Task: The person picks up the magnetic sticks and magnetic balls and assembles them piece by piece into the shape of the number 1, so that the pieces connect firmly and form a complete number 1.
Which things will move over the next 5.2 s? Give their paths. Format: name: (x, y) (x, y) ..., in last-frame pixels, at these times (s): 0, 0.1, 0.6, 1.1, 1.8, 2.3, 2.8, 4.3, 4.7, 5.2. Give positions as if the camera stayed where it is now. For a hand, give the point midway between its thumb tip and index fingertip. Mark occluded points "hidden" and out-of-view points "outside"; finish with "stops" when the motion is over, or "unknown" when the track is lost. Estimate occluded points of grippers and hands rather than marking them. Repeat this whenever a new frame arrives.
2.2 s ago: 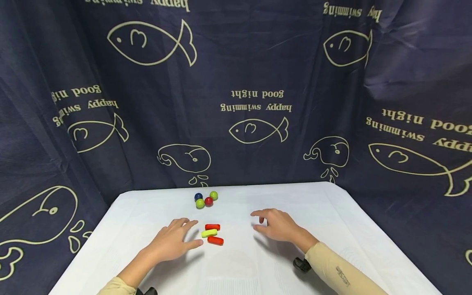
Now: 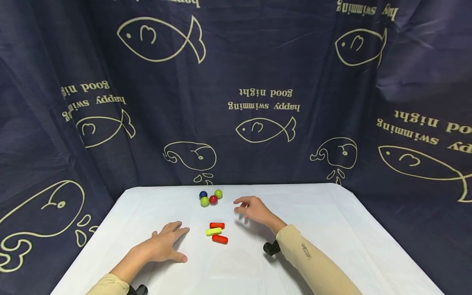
right hand: (234, 208) (234, 206) (231, 198) (229, 195) (223, 194) stops

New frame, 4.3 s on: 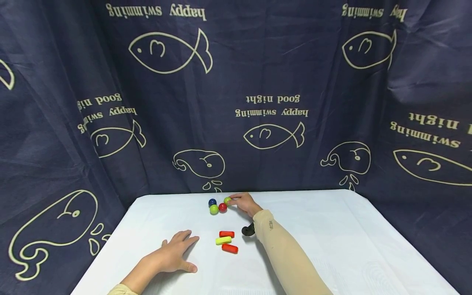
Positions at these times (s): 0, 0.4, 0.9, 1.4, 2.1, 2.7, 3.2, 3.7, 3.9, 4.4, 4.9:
green magnetic ball: (228, 201) (229, 201) (231, 203) (234, 203) (244, 200) (255, 201) (263, 203) (270, 207) (272, 207) (274, 211) (273, 212)
right hand: (228, 201) (229, 201) (231, 202) (235, 203) (245, 200) (254, 201) (263, 202) (272, 206) (273, 207) (275, 210) (275, 211)

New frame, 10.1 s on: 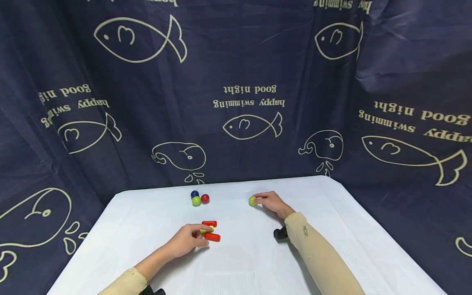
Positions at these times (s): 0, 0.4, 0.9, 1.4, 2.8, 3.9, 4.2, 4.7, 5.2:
red magnetic stick: (212, 237) (212, 237) (211, 239) (214, 241) (219, 242) (230, 229) (235, 223) (243, 216) (245, 213)
left hand: (211, 238) (211, 239) (211, 242) (213, 245) (218, 246) (230, 234) (235, 230) (243, 223) (245, 219)

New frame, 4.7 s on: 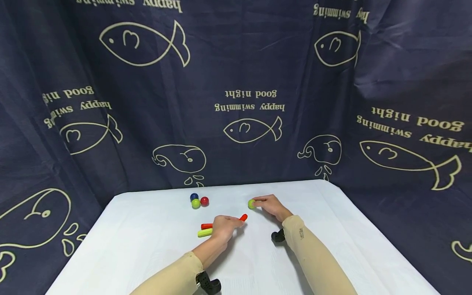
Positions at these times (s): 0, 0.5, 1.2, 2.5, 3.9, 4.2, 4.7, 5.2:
red magnetic stick: (243, 219) (245, 216) (247, 213) (250, 211) stops
left hand: (243, 226) (245, 222) (248, 218) (252, 215) (255, 216) (253, 214) (246, 211) (237, 208)

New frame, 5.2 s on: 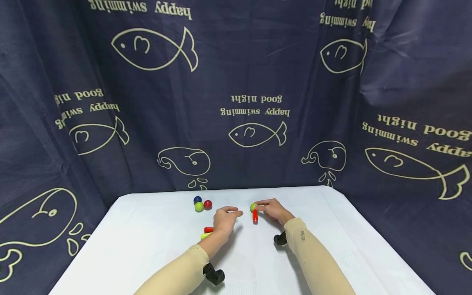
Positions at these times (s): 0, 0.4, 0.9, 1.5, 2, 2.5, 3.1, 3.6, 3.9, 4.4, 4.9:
left hand: (241, 212) (233, 208) (218, 206) (204, 203) (194, 203) (196, 204) stops

